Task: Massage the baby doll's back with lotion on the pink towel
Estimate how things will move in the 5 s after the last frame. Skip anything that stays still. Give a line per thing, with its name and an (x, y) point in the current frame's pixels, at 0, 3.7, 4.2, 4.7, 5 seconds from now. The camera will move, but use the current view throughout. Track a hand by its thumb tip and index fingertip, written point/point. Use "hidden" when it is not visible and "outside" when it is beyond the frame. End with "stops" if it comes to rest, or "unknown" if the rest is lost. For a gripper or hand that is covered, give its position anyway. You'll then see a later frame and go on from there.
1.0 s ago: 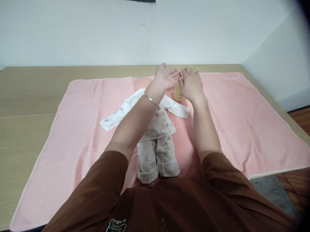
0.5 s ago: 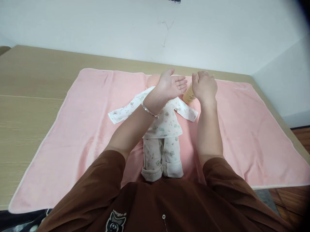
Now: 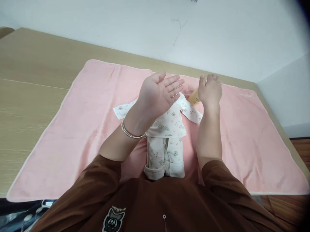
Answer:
left hand: (165, 74)/(175, 74) (180, 116)/(201, 100) (143, 83)/(157, 76) (156, 96)/(160, 92) (156, 96)/(161, 92)

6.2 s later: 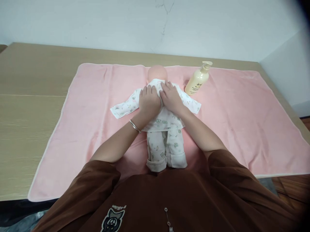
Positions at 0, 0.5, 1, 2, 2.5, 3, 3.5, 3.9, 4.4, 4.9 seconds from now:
right hand: (161, 92)/(160, 84) (162, 92)/(164, 88) (163, 93)/(165, 90) (163, 90)/(163, 85) (165, 90)/(165, 84) (165, 90)/(164, 84) (162, 93)/(162, 85) (162, 90)/(163, 84) (162, 94)/(162, 93) (161, 94)/(162, 90)

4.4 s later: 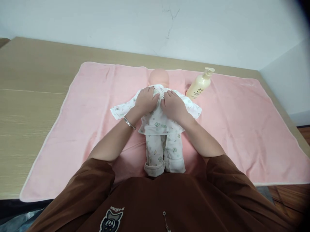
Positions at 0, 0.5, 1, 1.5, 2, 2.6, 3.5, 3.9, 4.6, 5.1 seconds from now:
left hand: (156, 94)/(154, 90) (157, 95)/(156, 93) (157, 96)/(156, 93) (158, 97)/(156, 95) (156, 93)/(155, 93) (156, 94)/(155, 90) (161, 101)/(158, 91) (158, 97)/(157, 90) (157, 97)/(155, 90) (148, 94)/(148, 98)
right hand: (163, 98)/(164, 96) (163, 97)/(163, 93) (163, 96)/(164, 91) (162, 93)/(164, 90) (161, 94)/(165, 86) (162, 95)/(164, 89) (166, 93)/(165, 90) (164, 100)/(162, 93) (163, 96)/(165, 91) (167, 94)/(165, 88)

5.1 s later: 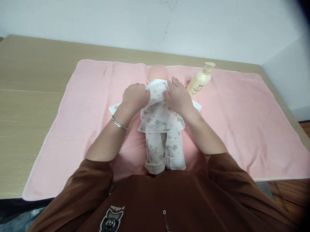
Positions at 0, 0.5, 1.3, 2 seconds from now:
left hand: (146, 91)/(147, 95) (145, 91)/(147, 95) (151, 90)/(153, 96) (199, 47)/(203, 61)
right hand: (166, 91)/(164, 85) (158, 96)/(155, 84) (157, 102)/(156, 90) (210, 63)/(210, 56)

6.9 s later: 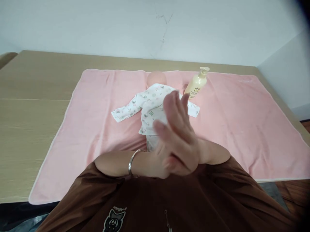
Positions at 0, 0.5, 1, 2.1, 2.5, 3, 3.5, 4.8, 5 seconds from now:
right hand: (155, 176)/(132, 126) (158, 103)/(151, 95) (158, 100)/(158, 92) (158, 102)/(155, 92) (159, 103)/(160, 91) (160, 102)/(162, 92) (161, 97)/(163, 89) stops

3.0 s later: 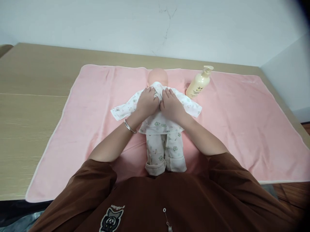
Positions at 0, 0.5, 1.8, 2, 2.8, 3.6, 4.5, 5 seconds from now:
left hand: (155, 98)/(157, 93) (158, 99)/(157, 91) (160, 99)/(158, 90) (158, 98)/(159, 90) (154, 93)/(154, 87) (156, 97)/(155, 91) (161, 102)/(159, 91) (157, 95)/(154, 88)
right hand: (162, 101)/(163, 90) (162, 96)/(165, 87) (164, 96)/(163, 87) (164, 98)/(165, 88) (162, 99)/(161, 92) (165, 97)/(166, 96) (165, 93)/(164, 88) (162, 96)/(163, 87)

